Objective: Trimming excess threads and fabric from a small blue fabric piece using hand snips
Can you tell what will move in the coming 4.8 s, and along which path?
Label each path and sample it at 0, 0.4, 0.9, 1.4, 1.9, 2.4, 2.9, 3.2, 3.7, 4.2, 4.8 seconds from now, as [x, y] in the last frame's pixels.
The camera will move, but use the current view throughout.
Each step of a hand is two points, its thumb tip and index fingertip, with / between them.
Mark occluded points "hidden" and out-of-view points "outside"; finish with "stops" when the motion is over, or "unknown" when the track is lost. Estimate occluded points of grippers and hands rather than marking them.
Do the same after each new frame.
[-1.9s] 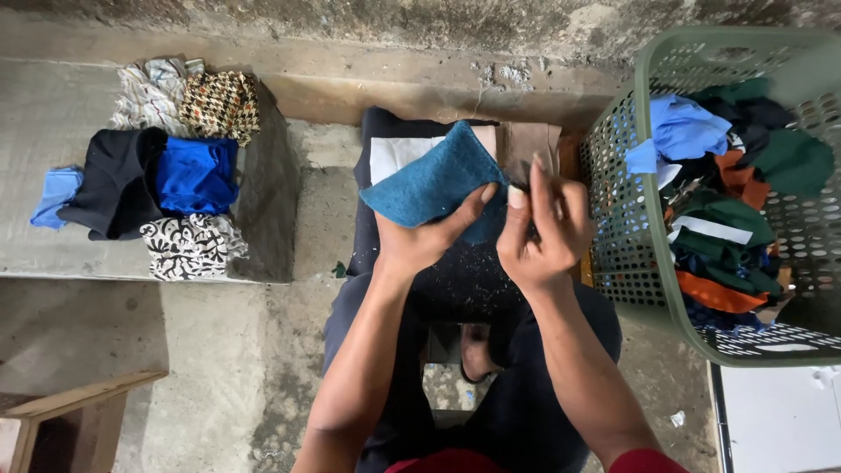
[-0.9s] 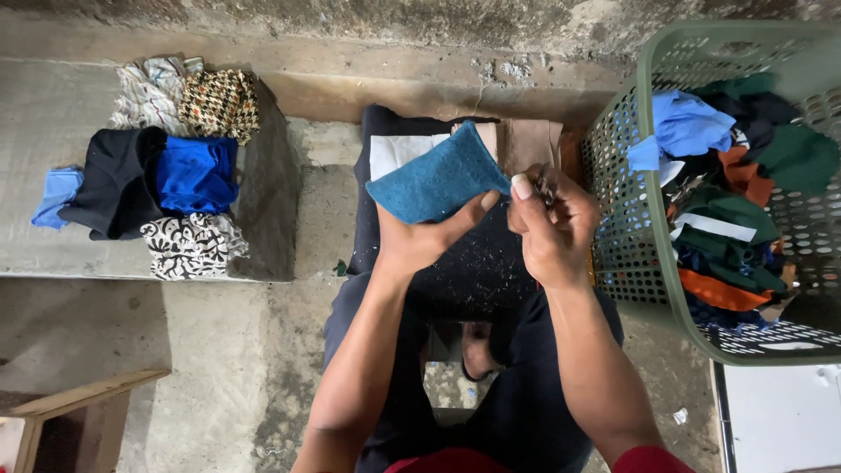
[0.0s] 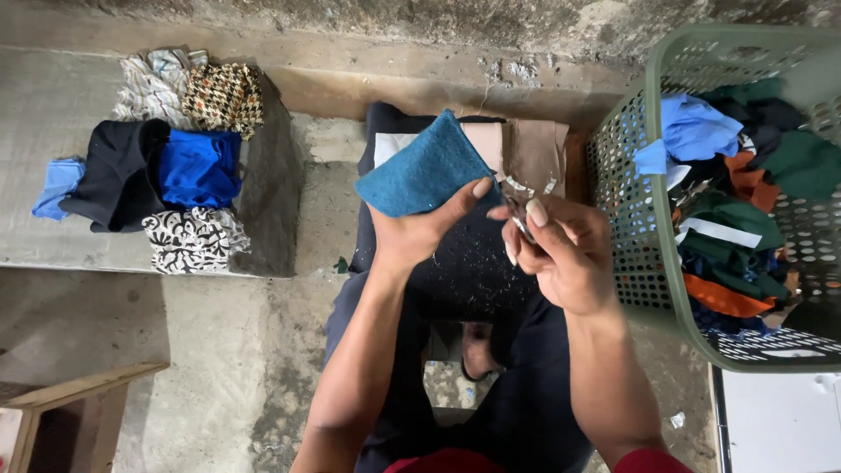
teal blue fabric piece: [427, 171] [433, 175] [439, 179] [444, 183] stops
black metal thread snips: [518, 213] [519, 212] [524, 216] [526, 219] [525, 219] [523, 219] [525, 219] [526, 220] [525, 218] [553, 214] [546, 210]
left hand: [488, 183]/[467, 185] [494, 190]/[481, 186] [496, 193]/[483, 199] [496, 197]/[483, 206] [499, 200]/[482, 214] [498, 202]/[481, 218] [502, 206]/[485, 225] [503, 210]/[488, 216] [500, 212]/[488, 219] [499, 208]/[488, 211] [495, 209]/[488, 202]
right hand: [531, 212]/[500, 213] [521, 195]/[514, 235] [526, 195]/[527, 242] [530, 194]/[539, 246] [526, 199]/[542, 245] [523, 200]/[538, 245] [532, 202]/[521, 237] [533, 207]/[500, 223] [529, 203]/[526, 238] [566, 195]/[533, 211] [508, 203]/[511, 205]

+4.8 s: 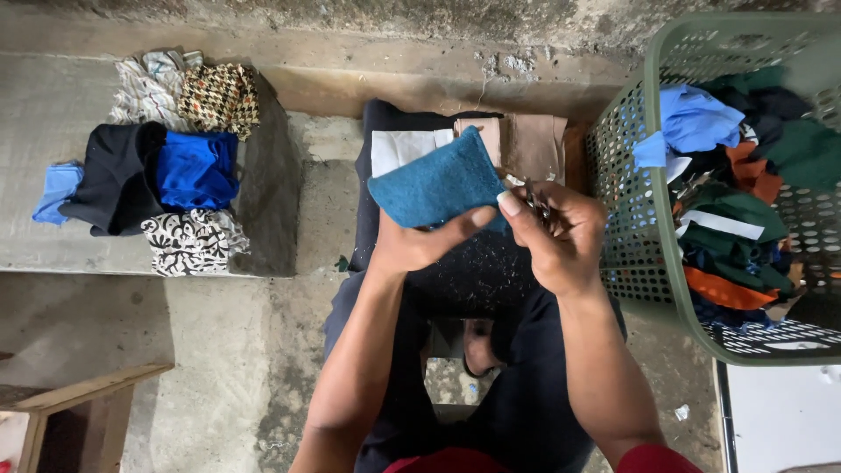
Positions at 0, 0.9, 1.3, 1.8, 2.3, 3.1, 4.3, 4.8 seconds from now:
teal blue fabric piece: [440, 184] [414, 172] [417, 178] [418, 180] stops
black metal thread snips: [540, 208] [513, 220] [514, 224] [513, 224] [513, 222] [511, 222] [511, 215] [511, 215]
left hand: [487, 208]/[480, 202] [472, 184]/[448, 203] [474, 189]/[451, 208] [477, 191]/[454, 210] [481, 193]/[457, 212] [485, 193]/[461, 211] [493, 198]/[468, 216] [493, 198]/[467, 215]
right hand: [502, 201]/[505, 203] [521, 203]/[496, 224] [520, 196]/[534, 243] [514, 196]/[538, 246] [512, 195]/[533, 247] stops

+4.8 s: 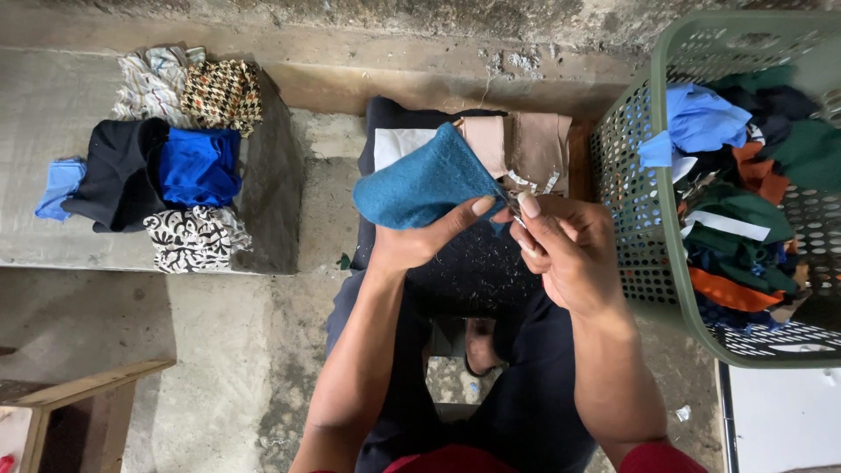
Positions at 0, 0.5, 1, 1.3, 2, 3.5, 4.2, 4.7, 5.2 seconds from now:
teal blue fabric piece: [427, 183] [432, 185] [432, 186] [435, 187] [437, 190] [441, 192] [452, 176] [424, 155] [431, 159]
black metal thread snips: [518, 214] [519, 212] [519, 213] [519, 211] [522, 209] [522, 206] [550, 198] [535, 198] [532, 192]
left hand: [499, 197]/[473, 215] [502, 197]/[477, 215] [504, 196]/[479, 210] [512, 201]/[492, 212] [514, 201]/[499, 207] [510, 209]/[508, 202] [497, 213]/[490, 204] [473, 173]/[456, 164] [480, 158]/[454, 153]
right hand: [520, 192]/[533, 246] [525, 193]/[532, 246] [522, 188]/[529, 241] [526, 190]/[524, 239] [528, 190]/[525, 235] [531, 192]/[517, 221] [515, 192]/[524, 211] [497, 191]/[507, 211] [498, 183]/[503, 210]

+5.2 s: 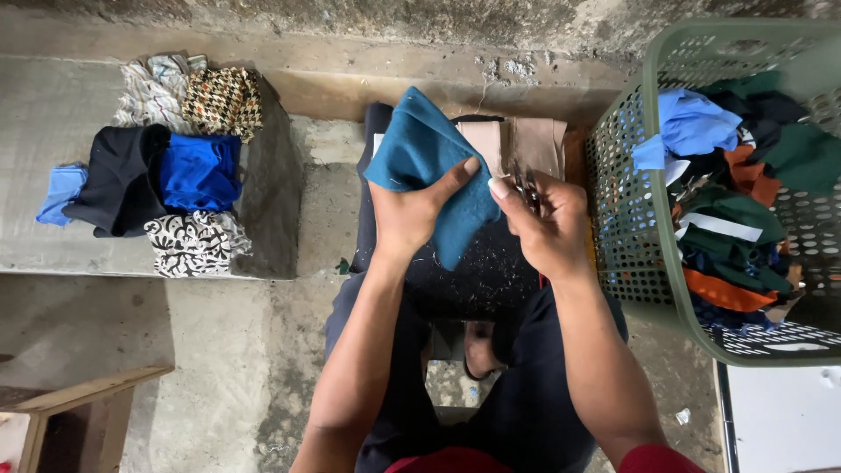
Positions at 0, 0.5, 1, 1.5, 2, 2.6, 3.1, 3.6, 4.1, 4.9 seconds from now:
black metal thread snips: [527, 192] [525, 184] [528, 187] [534, 192] [539, 191] [510, 217] stops
left hand: [476, 158]/[451, 154] [484, 162]/[469, 163] [496, 171]/[472, 185] [488, 174]/[460, 192] [487, 180]/[457, 204] [466, 189]/[452, 192] [466, 183]/[455, 178] [464, 190]/[456, 187] [469, 191]/[460, 193] [466, 183]/[460, 186]
right hand: [494, 184]/[500, 210] [499, 185]/[506, 210] [494, 184]/[500, 207] [496, 187]/[497, 205] [544, 193]/[520, 173] [520, 208]/[497, 225] [522, 207]/[499, 227] [520, 201]/[507, 234] [514, 192]/[515, 240] [514, 198]/[510, 234]

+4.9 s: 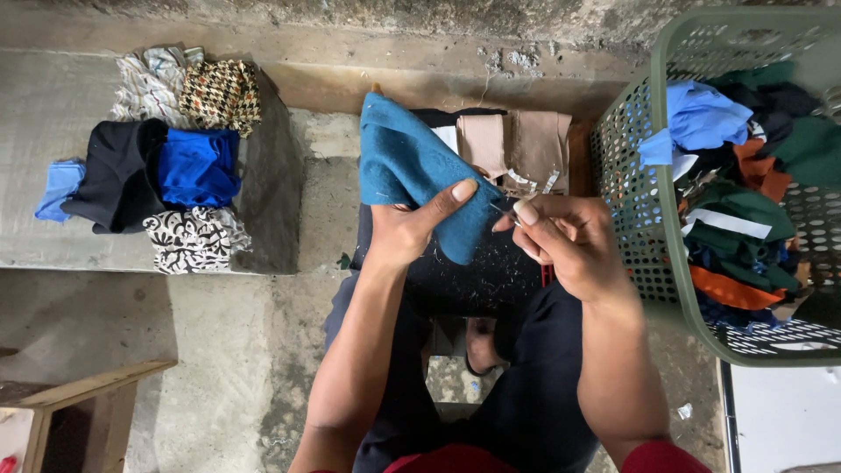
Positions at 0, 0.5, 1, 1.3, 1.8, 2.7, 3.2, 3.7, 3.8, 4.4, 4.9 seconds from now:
teal blue fabric piece: [418, 164] [416, 162] [417, 163] [417, 163] [412, 160] [412, 161] [414, 160] [441, 178] [450, 187] [460, 174] [427, 179]
black metal thread snips: [513, 214] [509, 209] [508, 211] [508, 223] [524, 208] [508, 193] [512, 190] [543, 180] [537, 184] [561, 169] [537, 219]
left hand: [468, 183]/[461, 186] [469, 176]/[461, 182] [474, 175]/[467, 186] [473, 173]/[465, 179] [470, 166]/[463, 162] [481, 170]/[470, 163] [477, 168]/[465, 176] [501, 199]/[470, 197] [503, 207]/[470, 201] [449, 151]/[442, 133] [424, 134]/[409, 135]
right hand: [518, 198]/[513, 235] [512, 209]/[507, 233] [511, 212]/[506, 240] [514, 223]/[506, 240] [504, 198]/[508, 185] [500, 193]/[504, 183] [520, 183]/[504, 222] [486, 197]/[508, 165] [484, 195]/[504, 170] [524, 185]/[521, 160] [510, 229]/[502, 209]

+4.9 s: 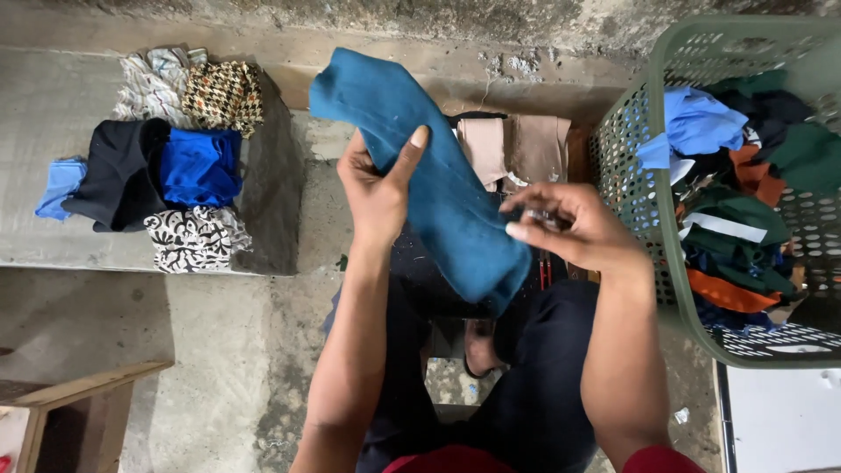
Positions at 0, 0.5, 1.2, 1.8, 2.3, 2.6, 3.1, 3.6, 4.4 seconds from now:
teal blue fabric piece: [431, 177] [517, 111] [474, 193] [532, 197] [506, 232] [486, 210] [451, 175] [454, 195] [452, 197]
black metal thread snips: [539, 218] [541, 184] [557, 176] [615, 145] [601, 132] [559, 155] [541, 184] [545, 177] [542, 195]
left hand: [429, 133]/[414, 134] [486, 197]/[502, 156] [511, 193]/[500, 181] [505, 282]/[512, 252] [499, 298]/[526, 271] [510, 223]/[522, 180] [475, 164]/[470, 164] [456, 143]/[442, 177] [486, 174]/[470, 172]
right hand: [512, 227]/[504, 208] [507, 171]/[522, 169] [531, 174]/[527, 200] [589, 150]/[579, 164] [577, 132]/[570, 162] [542, 158]/[539, 188] [490, 208]/[505, 187] [517, 183]/[529, 208] [502, 194]/[516, 214]

